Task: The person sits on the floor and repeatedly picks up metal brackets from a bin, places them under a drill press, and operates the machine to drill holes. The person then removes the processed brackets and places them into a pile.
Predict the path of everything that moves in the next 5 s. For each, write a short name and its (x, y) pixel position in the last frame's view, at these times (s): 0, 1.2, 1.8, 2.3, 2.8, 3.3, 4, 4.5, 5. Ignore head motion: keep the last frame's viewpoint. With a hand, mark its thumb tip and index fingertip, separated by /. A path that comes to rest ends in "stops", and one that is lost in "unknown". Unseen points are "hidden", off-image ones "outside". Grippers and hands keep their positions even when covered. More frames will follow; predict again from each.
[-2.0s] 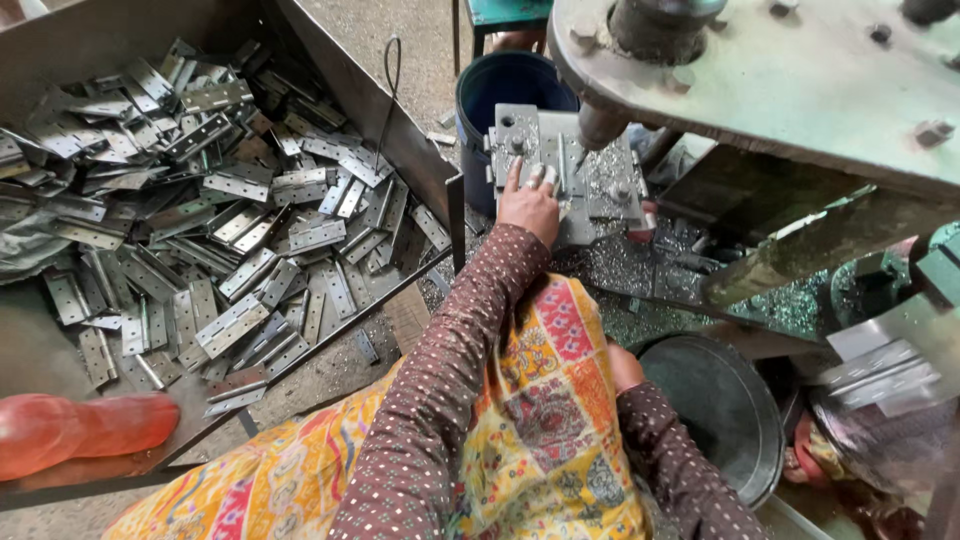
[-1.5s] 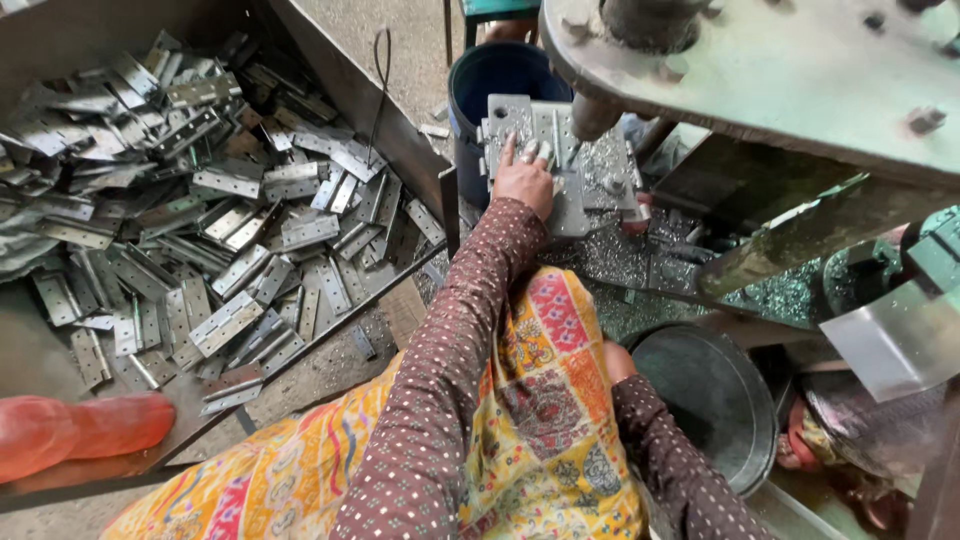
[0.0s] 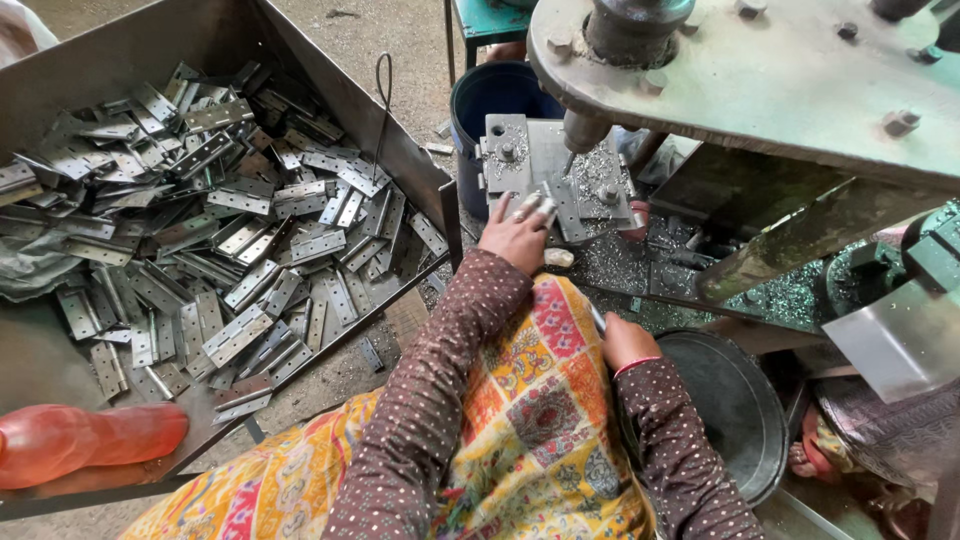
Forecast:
steel hinge bracket: (554, 210) (554, 197) (554, 174) (550, 169) (548, 146) (548, 146) (548, 146) (548, 146) (548, 133)
steel hinge bracket: (387, 247) (387, 247) (387, 247) (387, 247) (387, 247) (384, 253) (550, 207) (551, 203) (550, 190)
left hand: (540, 244)/(543, 240) (546, 227)/(538, 239) (545, 213)/(540, 224) (545, 209)/(542, 220) (542, 206)/(539, 193) (403, 262)/(389, 251) (549, 252)/(567, 234) (544, 224)/(538, 228) (548, 220)/(540, 227)
right hand: (600, 336)/(609, 331) (597, 338)/(592, 351) (603, 341)/(613, 345) (601, 340)/(601, 348) (586, 348)/(593, 347) (601, 331)/(611, 330) (601, 335)/(610, 334) (596, 332)/(613, 327) (591, 350)/(595, 350)

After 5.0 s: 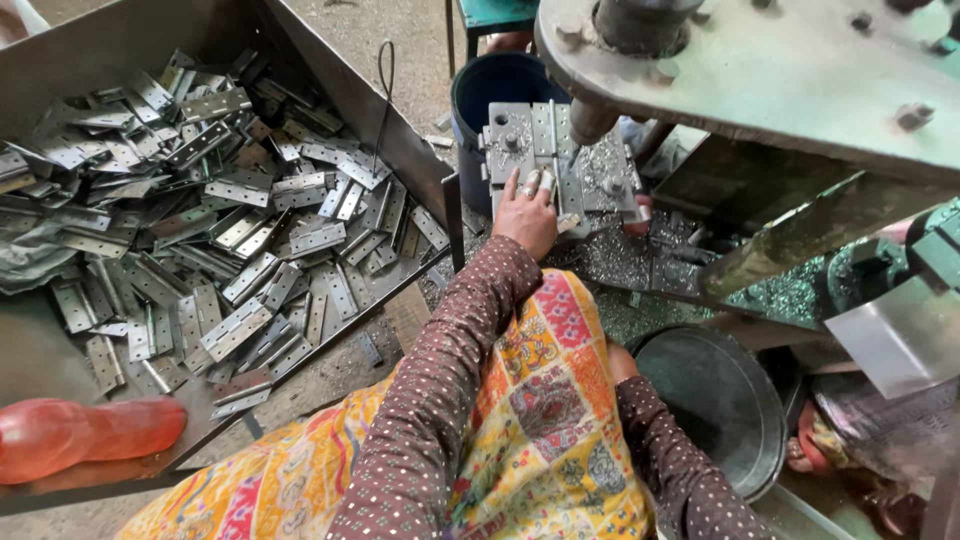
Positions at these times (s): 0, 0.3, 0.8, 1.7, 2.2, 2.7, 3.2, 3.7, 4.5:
steel hinge bracket: (554, 186) (554, 180) (554, 167) (554, 156) (558, 217) (557, 209) (559, 211) (562, 193) (558, 170)
left hand: (550, 216)/(542, 224) (550, 207)/(539, 218) (552, 192)/(551, 200) (550, 189)/(543, 199) (545, 243)/(565, 232) (553, 216)/(564, 198) (545, 246)/(541, 242) (551, 220)/(545, 223) (550, 206)/(540, 213)
right hand: (590, 348)/(593, 348) (597, 340)/(602, 345) (600, 345)/(608, 344) (592, 344)/(601, 343) (599, 331)/(611, 327) (609, 331)/(610, 328) (604, 336)/(611, 331) (589, 357)/(587, 365) (613, 338)/(618, 337)

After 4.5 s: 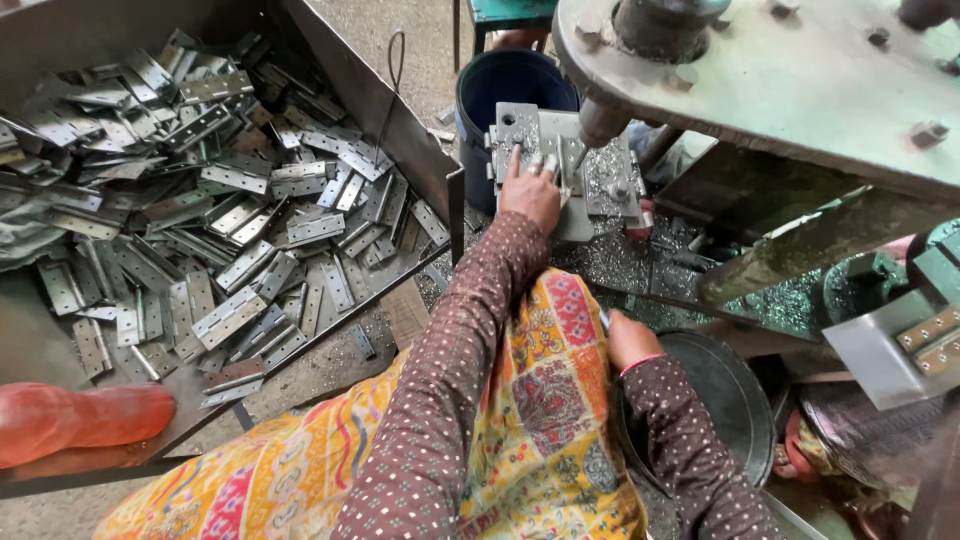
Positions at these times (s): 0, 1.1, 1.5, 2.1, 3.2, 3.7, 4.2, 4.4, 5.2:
steel hinge bracket: (559, 165) (556, 143) (556, 143) (556, 143) (556, 143) (555, 132) (557, 122) (556, 117) hidden
steel hinge bracket: (406, 229) (406, 229) (389, 228) (429, 169) (555, 213) (557, 187) (559, 174) (560, 170) (561, 150)
left hand: (551, 202)/(541, 209) (419, 200)/(406, 186) (390, 238)/(383, 229) (400, 181)/(389, 181) (543, 241)/(540, 247) (552, 220)/(539, 233) (557, 208)/(548, 217) (550, 207)/(542, 218) (552, 194)/(548, 207)
right hand: (609, 335)/(614, 334) (602, 327)/(605, 327) (608, 320)/(612, 319) (608, 325)/(613, 323) (605, 329)/(612, 326) (596, 341)/(600, 341) (605, 333)/(611, 331) (588, 346)/(586, 355) (604, 340)/(612, 339)

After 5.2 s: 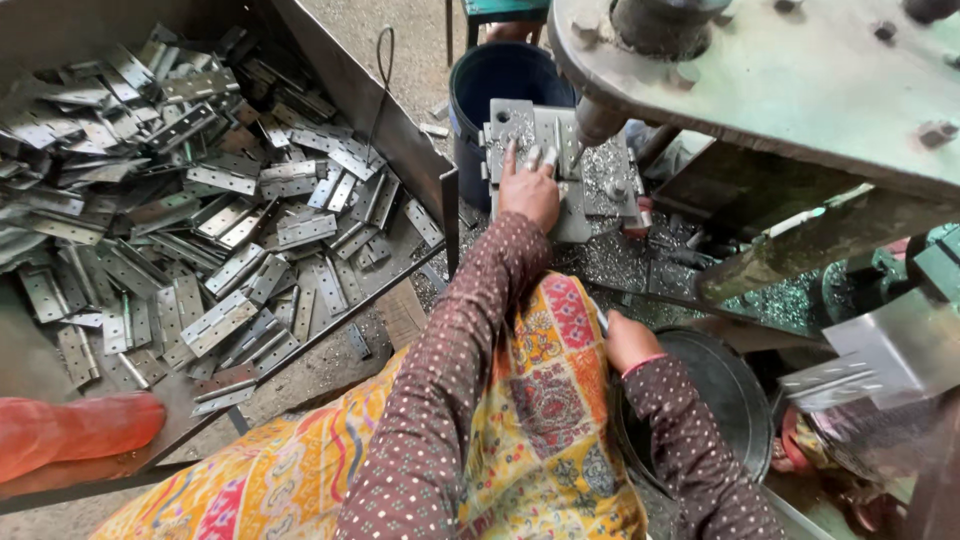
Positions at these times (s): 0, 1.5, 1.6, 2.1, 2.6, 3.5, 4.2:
steel hinge bracket: (557, 148) (560, 217) (559, 218) (560, 206) (540, 199) (556, 184) (557, 189)
left hand: (548, 195)/(544, 208) (532, 241)/(551, 227) (534, 244)/(553, 227) (554, 212)/(568, 201) (506, 207)/(523, 186) (544, 220)/(541, 217) (551, 221)/(543, 220)
right hand: (603, 341)/(611, 339) (594, 332)/(611, 324) (595, 332)/(611, 324) (598, 333)/(607, 325) (604, 332)/(608, 326) (592, 340)/(598, 342) (588, 346)/(589, 347)

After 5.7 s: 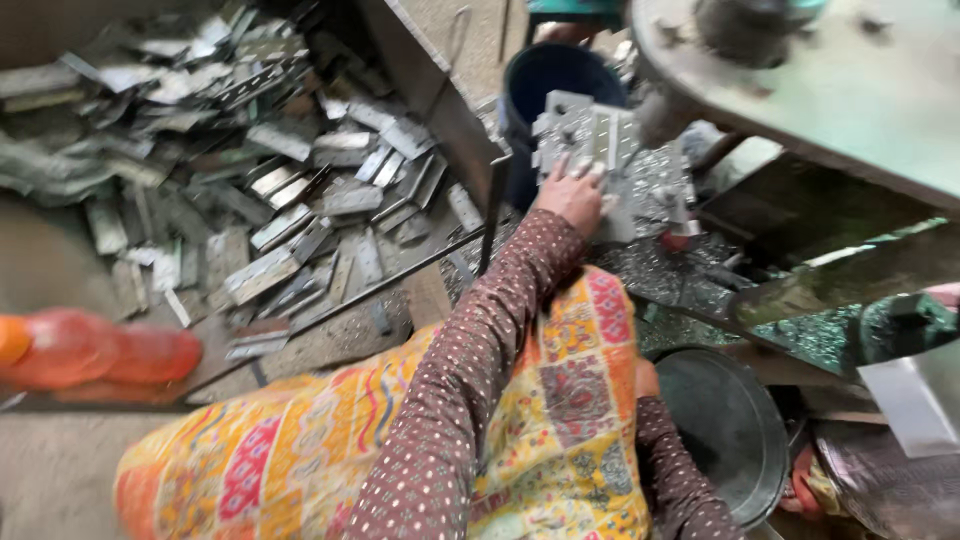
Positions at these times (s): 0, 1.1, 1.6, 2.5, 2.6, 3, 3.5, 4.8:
steel hinge bracket: (422, 180) (385, 156) (411, 147) (623, 216) (621, 200) (618, 197) (610, 191) (610, 187)
left hand: (603, 203)/(591, 201) (425, 192)/(406, 164) (424, 163)/(392, 144) (594, 233)/(609, 220) (592, 230)/(597, 222) (616, 226)/(598, 233) (604, 216)/(594, 225) (606, 215)/(595, 215)
right hand: (601, 357)/(601, 353) (635, 335)/(644, 321) (623, 335)/(637, 330) (626, 332)/(645, 324) (629, 332)/(646, 325) (643, 327)/(647, 320) (640, 327)/(646, 324) (628, 335)/(634, 333)

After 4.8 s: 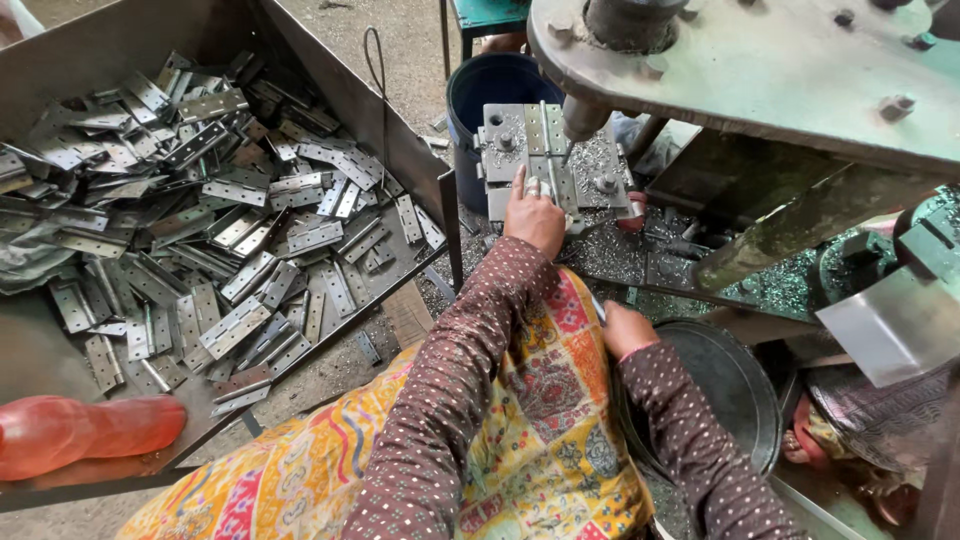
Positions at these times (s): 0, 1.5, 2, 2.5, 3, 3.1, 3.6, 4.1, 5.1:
steel hinge bracket: (552, 185) (549, 154) (549, 146) (560, 216) (573, 214) (554, 188) (531, 191) (554, 195) (555, 167)
left hand: (554, 212)/(545, 213) (544, 197)/(539, 209) (543, 186)/(535, 199) (547, 219)/(557, 194) (566, 225)/(571, 214) (556, 196)/(559, 185) (519, 189)/(511, 166) (544, 225)/(538, 229) (543, 206)/(538, 215)
right hand: (601, 323)/(607, 320) (595, 329)/(598, 332) (587, 343)/(592, 346) (592, 318)/(608, 312) (596, 320)/(609, 314) (601, 320)/(608, 318) (594, 323)/(609, 319) (595, 325)/(609, 319) (586, 350)/(590, 355)

